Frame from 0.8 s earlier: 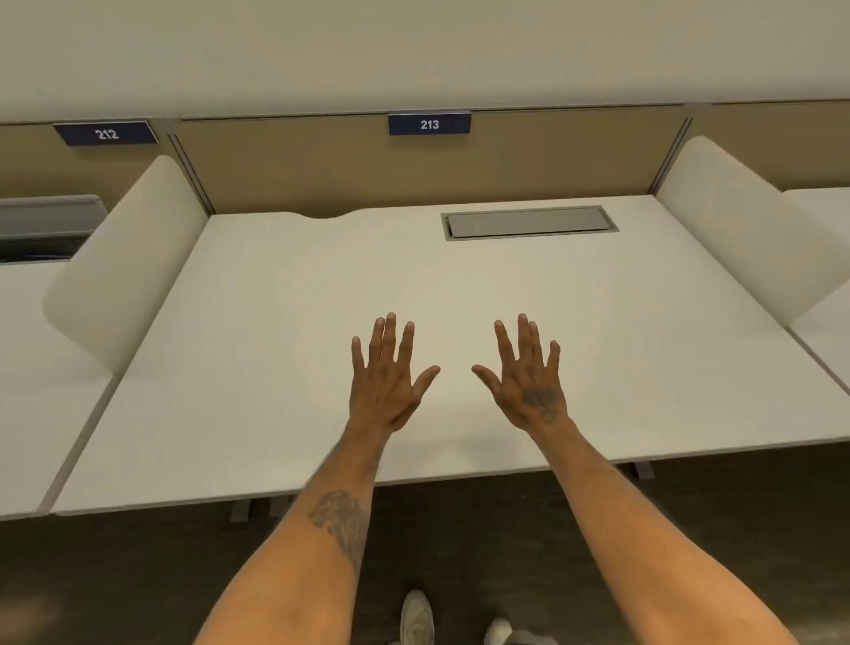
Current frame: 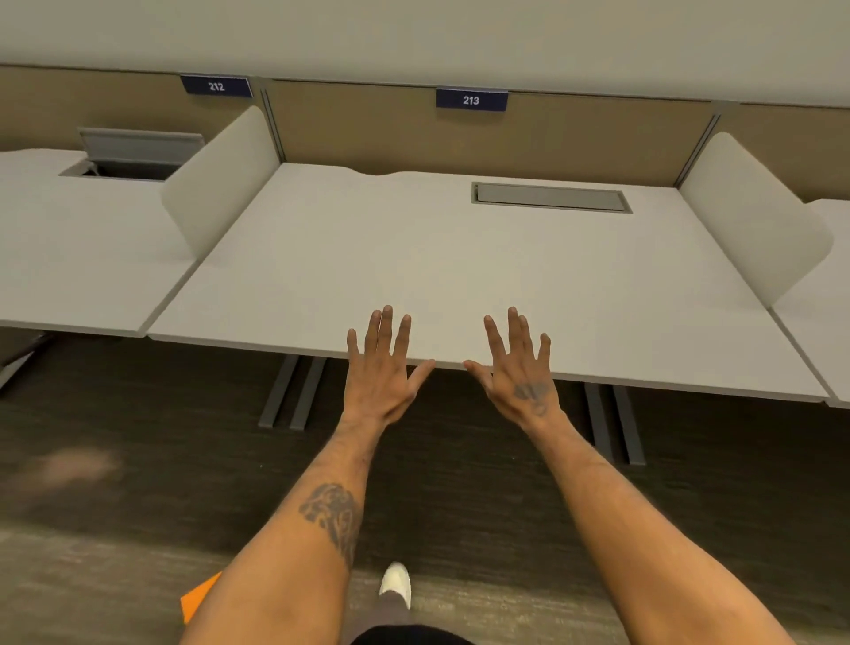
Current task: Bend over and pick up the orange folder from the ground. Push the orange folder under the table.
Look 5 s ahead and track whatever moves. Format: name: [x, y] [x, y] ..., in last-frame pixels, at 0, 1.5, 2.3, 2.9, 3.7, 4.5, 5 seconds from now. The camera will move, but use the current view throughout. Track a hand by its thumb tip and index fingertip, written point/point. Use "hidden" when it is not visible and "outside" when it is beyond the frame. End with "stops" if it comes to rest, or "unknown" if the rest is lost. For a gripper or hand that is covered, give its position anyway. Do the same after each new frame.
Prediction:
glossy orange box folder: [202, 598] [202, 598] [202, 598] outside [216, 612] [276, 487] [307, 436]
left hand: [430, 364]/[402, 312] outside outside outside outside [261, 533]/[258, 511] [290, 466]/[287, 446]
right hand: [470, 363]/[493, 316] outside/[138, 615] outside/[263, 632] outside/[305, 634] outside/[302, 623] [317, 528]/[329, 521] [338, 476]/[349, 470]

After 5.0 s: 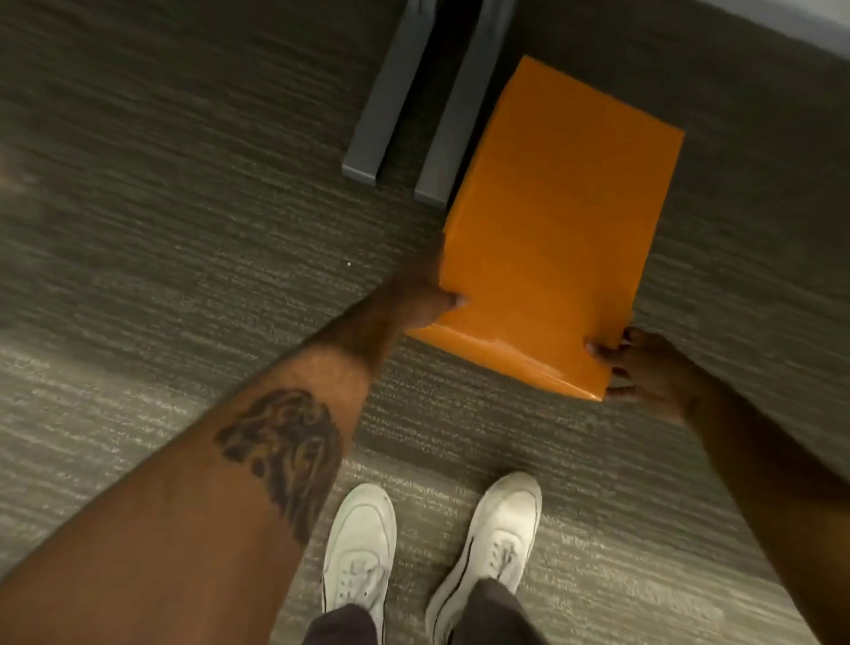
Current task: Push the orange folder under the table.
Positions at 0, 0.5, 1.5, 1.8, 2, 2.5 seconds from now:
glossy orange box folder: [555, 226] [556, 181] [568, 128] [567, 116] [564, 119] [560, 134]
left hand: [461, 297]/[445, 240] [483, 250]/[458, 195] [495, 188]/[467, 157] [495, 170]/[478, 140] [491, 172]/[476, 144] [456, 177]/[436, 169]
right hand: [583, 349]/[590, 335] [591, 287]/[593, 276] [593, 220]/[609, 207] [593, 202]/[610, 191] [591, 202]/[610, 192] [580, 208]/[652, 198]

